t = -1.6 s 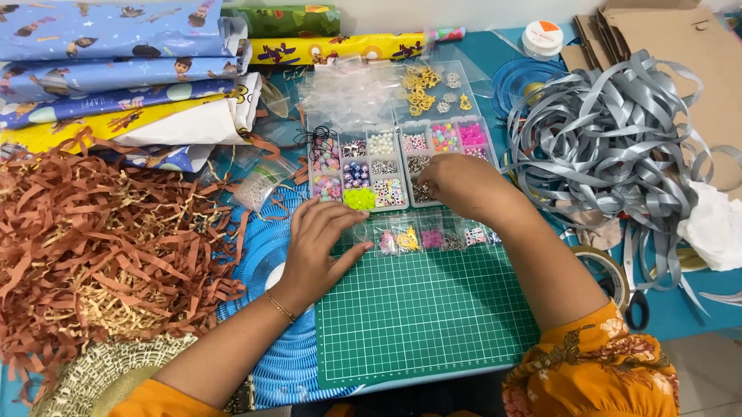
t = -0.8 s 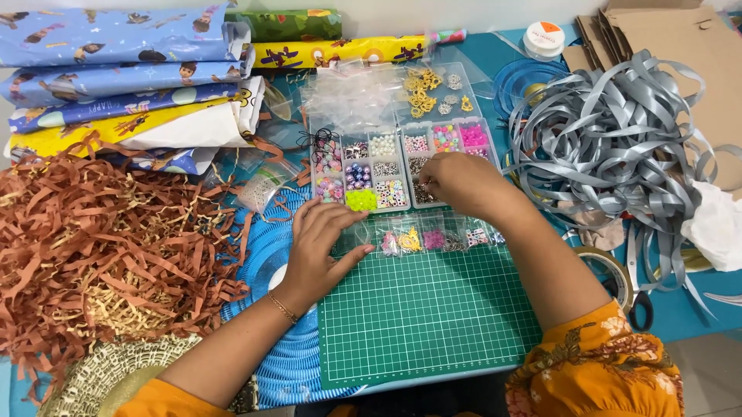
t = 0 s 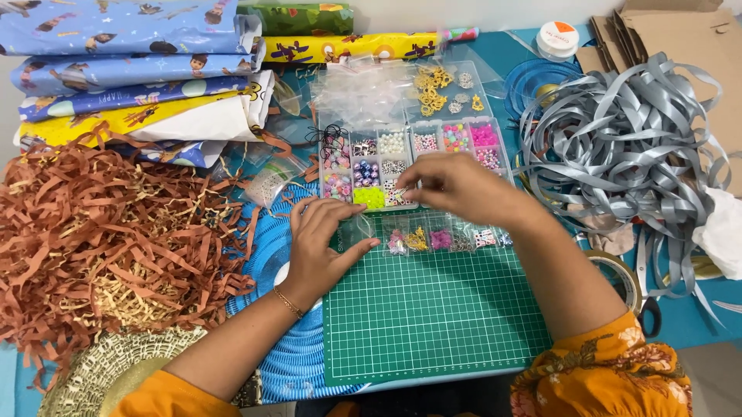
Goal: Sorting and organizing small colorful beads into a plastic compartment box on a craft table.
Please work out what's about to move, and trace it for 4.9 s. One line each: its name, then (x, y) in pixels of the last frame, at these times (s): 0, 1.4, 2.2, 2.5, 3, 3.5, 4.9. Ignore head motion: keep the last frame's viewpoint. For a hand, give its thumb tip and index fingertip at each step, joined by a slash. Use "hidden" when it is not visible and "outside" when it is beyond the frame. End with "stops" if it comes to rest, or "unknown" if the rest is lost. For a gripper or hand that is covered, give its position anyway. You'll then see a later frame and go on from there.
right hand: (408, 191)/(398, 190) (370, 221)/(358, 218) (376, 237)/(374, 235) (370, 238)/(368, 235) (438, 190)/(434, 185) (432, 193)/(429, 189) (375, 227)/(373, 224)

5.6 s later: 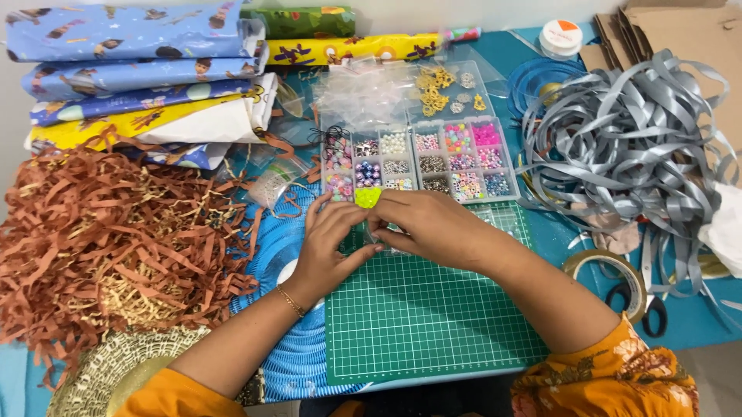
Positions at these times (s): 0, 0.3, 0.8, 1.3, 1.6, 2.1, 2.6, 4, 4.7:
small clear zip bag with metallic beads: (361, 235) (360, 236) (349, 224) (350, 222) (354, 226) (365, 222) (371, 221) (371, 227) (368, 229)
left hand: (381, 246)/(374, 213) (381, 246)/(373, 213) (363, 228)/(350, 204) (367, 230)/(350, 201) (373, 233)/(359, 204) (373, 232)/(359, 198) (372, 229)/(368, 222) (361, 222)/(359, 220) (338, 219)/(344, 205)
right hand: (375, 233)/(378, 230) (373, 233)/(377, 231) (383, 232)/(378, 230) (380, 226)/(372, 221) (374, 223)/(364, 223) (381, 212)/(378, 206) (384, 213)/(378, 193) (383, 224)/(388, 226) (383, 224)/(378, 223)

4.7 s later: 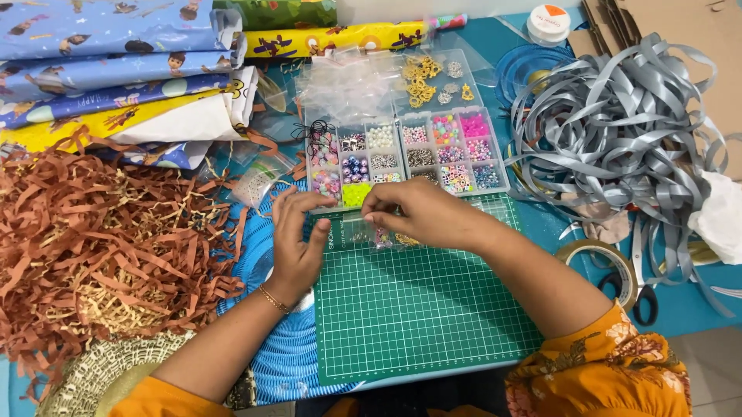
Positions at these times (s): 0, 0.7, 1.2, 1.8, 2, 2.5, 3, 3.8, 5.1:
small clear zip bag with metallic beads: (355, 228) (355, 230) (356, 242) stops
small clear zip bag with neon yellow beads: hidden hidden hidden hidden hidden hidden (348, 207) (368, 225) (362, 225)
left hand: (325, 218)/(332, 203) (317, 211)/(323, 203) (324, 214)/(335, 207) (385, 298)/(386, 262) (375, 288)/(382, 248) (351, 259)/(370, 236) (350, 228)/(358, 212) (370, 249)/(356, 240) (365, 238)/(354, 242)
right hand: (372, 222)/(367, 220) (361, 257)/(360, 249) (368, 256)/(381, 251) (424, 238)/(425, 231) (425, 156)/(426, 153) (354, 103)/(358, 94) (357, 232)/(357, 227) (382, 219)/(381, 215) (368, 238)/(374, 235)

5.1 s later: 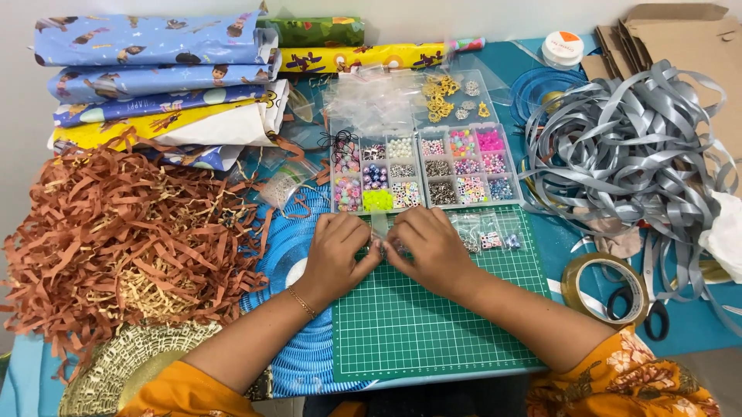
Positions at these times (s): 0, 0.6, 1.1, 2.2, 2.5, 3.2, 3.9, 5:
small clear zip bag with neon yellow beads: (379, 229) (382, 229) (373, 231) (343, 207) (342, 207) (348, 212) (354, 220) (345, 209)
left hand: (381, 241)/(370, 246) (388, 248)/(380, 217) (385, 245)/(381, 217) (355, 213)/(338, 192) (355, 213)/(341, 194) (366, 221)/(350, 198) (368, 225)/(352, 203) (356, 219)/(342, 198)
right hand: (384, 242)/(390, 239) (396, 231)/(403, 237) (380, 252)/(384, 239) (407, 199)/(395, 182) (385, 203)/(370, 197) (374, 202)/(372, 198) (366, 210)/(342, 204) (379, 199)/(376, 194)

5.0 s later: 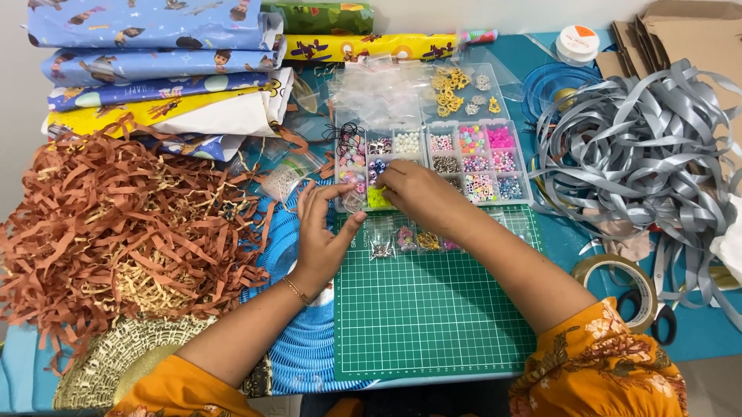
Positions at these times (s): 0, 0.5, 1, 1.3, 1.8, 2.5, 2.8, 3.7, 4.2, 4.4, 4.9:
small clear zip bag with neon yellow beads: (352, 203) (357, 208) (367, 220) (368, 220) (364, 221) (400, 339) (365, 264) (334, 202) (350, 214) (350, 215) (317, 200)
left hand: (363, 214)/(350, 192) (373, 217)/(359, 193) (383, 227)/(367, 198) (383, 228)/(368, 197) (382, 232)/(366, 199) (408, 367)/(412, 319) (377, 290)/(370, 250) (341, 208)/(330, 186) (371, 221)/(352, 193) (370, 220)/(352, 192) (324, 203)/(323, 183)
right hand: (387, 194)/(383, 188) (383, 197)/(378, 190) (375, 208)/(363, 199) (374, 208)/(360, 202) (391, 173)/(377, 165) (270, 226)/(281, 224) (363, 192)/(368, 191) (402, 222)/(400, 217) (367, 201)/(364, 200) (358, 207)/(351, 204) (367, 203)/(369, 198)

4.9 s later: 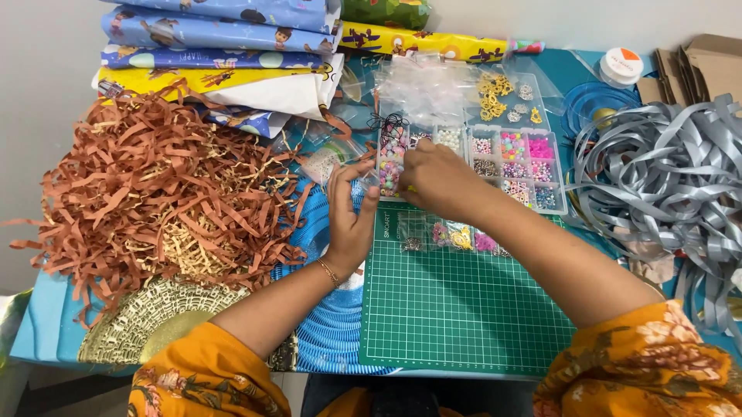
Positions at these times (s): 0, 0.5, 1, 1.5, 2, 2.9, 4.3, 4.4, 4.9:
small clear zip bag with neon yellow beads: (365, 185) (373, 183) (376, 184) (388, 192) (389, 192) (391, 193) stops
left hand: (373, 189)/(372, 170) (376, 190)/(374, 171) (379, 190)/(376, 170) (405, 199)/(389, 175) (403, 199)/(392, 182) (406, 203)/(393, 180) stops
right hand: (404, 196)/(406, 191) (394, 193)/(402, 184) (395, 192)/(402, 184) (406, 177)/(404, 167) (438, 191)/(430, 181) (424, 194)/(417, 180) (424, 191)/(419, 185) (423, 188)/(415, 186) (410, 191)/(402, 184)

